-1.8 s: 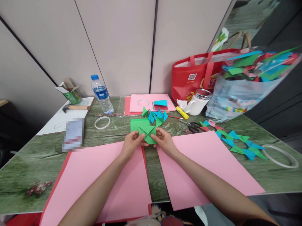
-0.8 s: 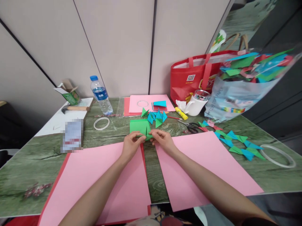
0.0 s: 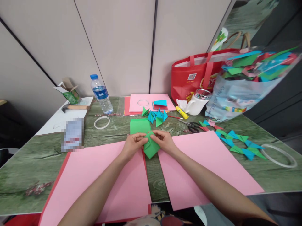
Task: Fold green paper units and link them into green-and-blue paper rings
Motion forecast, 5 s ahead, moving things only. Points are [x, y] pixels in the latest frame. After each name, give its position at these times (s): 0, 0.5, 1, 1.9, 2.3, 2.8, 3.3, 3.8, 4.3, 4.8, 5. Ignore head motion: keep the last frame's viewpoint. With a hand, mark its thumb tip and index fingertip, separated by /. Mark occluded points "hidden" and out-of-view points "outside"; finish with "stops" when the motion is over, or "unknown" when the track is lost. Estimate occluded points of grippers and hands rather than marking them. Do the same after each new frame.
left hand: [149, 139]/[148, 136] [147, 137]/[147, 135] [145, 139]/[148, 137] [149, 137]/[149, 137] [150, 139]/[149, 144] [149, 140]/[150, 144] [151, 139]/[150, 142] [149, 140]/[149, 141] stops
right hand: [151, 136]/[148, 135] [151, 138]/[149, 133] [152, 135]/[149, 137] [150, 140]/[151, 137] [150, 140]/[150, 137] [151, 142]/[148, 139] [150, 139]/[148, 137] [151, 141]/[150, 138] [150, 143]/[151, 139] [149, 139]/[152, 143] [150, 138]/[152, 142]

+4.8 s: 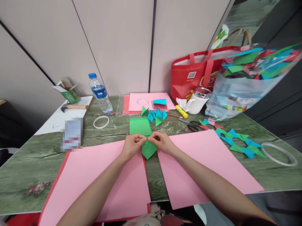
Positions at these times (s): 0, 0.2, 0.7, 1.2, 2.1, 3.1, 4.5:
folded green paper unit: [149, 148] [150, 148] [150, 136] [149, 135] [144, 139] [146, 139] [147, 126]
left hand: [149, 139]/[147, 141] [149, 139]/[147, 141] [146, 134]/[144, 125] [144, 133]/[144, 126] [144, 136]/[144, 133] [147, 141]/[148, 137] [146, 137]/[141, 121]
right hand: [148, 139]/[151, 142] [149, 138]/[152, 142] [155, 130]/[154, 130] [156, 132]/[153, 132] [149, 145]/[148, 140] [152, 148]/[151, 142] [152, 137]/[153, 135]

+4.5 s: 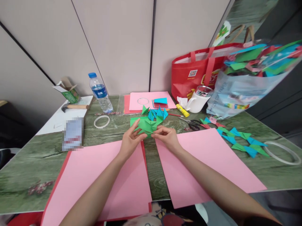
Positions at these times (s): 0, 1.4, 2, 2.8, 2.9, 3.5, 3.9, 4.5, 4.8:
folded green paper unit: [148, 126] [146, 129] [146, 131] [146, 131] [145, 131] [145, 131] [146, 132] [145, 134] [146, 135]
left hand: [147, 136]/[141, 120] [148, 137]/[145, 139] [147, 136]/[147, 129] [147, 136]/[146, 130] [147, 136]/[145, 130] [148, 137]/[146, 132] stops

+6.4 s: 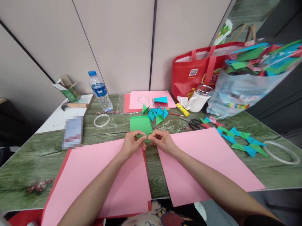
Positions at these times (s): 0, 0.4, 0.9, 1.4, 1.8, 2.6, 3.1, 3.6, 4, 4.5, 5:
folded green paper unit: [144, 138] [146, 133] [144, 128] [144, 132] [144, 131] [147, 133] [148, 130] [146, 133] [147, 131] [150, 129] [144, 132]
left hand: [149, 137]/[147, 138] [145, 133]/[142, 127] [145, 133]/[140, 124] [142, 130]/[138, 128] [141, 129]/[137, 131] [144, 135]/[145, 132] [147, 137]/[144, 128] [142, 132]/[142, 131] [143, 131]/[141, 123] [146, 134]/[145, 130] [146, 133]/[145, 130]
right hand: [147, 138]/[150, 141] [150, 137]/[150, 133] [153, 131]/[151, 129] [151, 130]/[149, 135] [147, 137]/[149, 136] [153, 136]/[150, 133] [153, 131]/[155, 127] [147, 139]/[148, 129] [146, 137]/[149, 139] [150, 134]/[150, 130] [146, 139]/[145, 130]

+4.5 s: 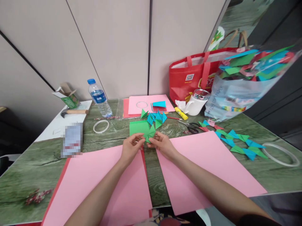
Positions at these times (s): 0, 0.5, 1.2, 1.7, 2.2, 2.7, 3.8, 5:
folded green paper unit: [150, 135] [143, 137] [147, 137] [147, 138] [146, 134] [149, 136] stops
right hand: [150, 139]/[149, 136] [146, 145]/[145, 136] [152, 138]/[152, 132] [154, 136]/[152, 129] [153, 137]/[153, 130] [150, 141]/[151, 131] [154, 134]/[155, 136] [157, 132]/[156, 127]

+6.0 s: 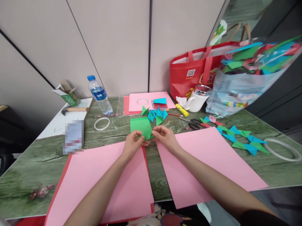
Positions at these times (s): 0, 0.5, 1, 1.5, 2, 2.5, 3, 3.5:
folded green paper unit: [147, 132] [149, 138] [149, 138] [148, 138] [149, 136] [150, 141] [153, 146] [149, 139]
left hand: [147, 136]/[143, 136] [152, 145]/[148, 142] [148, 137]/[147, 139] [146, 136]/[140, 132] [151, 141]/[151, 136] [152, 141]/[148, 143] [156, 147]/[152, 150] [149, 138]/[145, 142]
right hand: [153, 133]/[153, 131] [150, 138]/[152, 133] [149, 139]/[151, 128] [149, 141]/[151, 131] [150, 138]/[149, 132] [148, 139]/[154, 141] [148, 140]/[153, 145] [148, 140]/[150, 145]

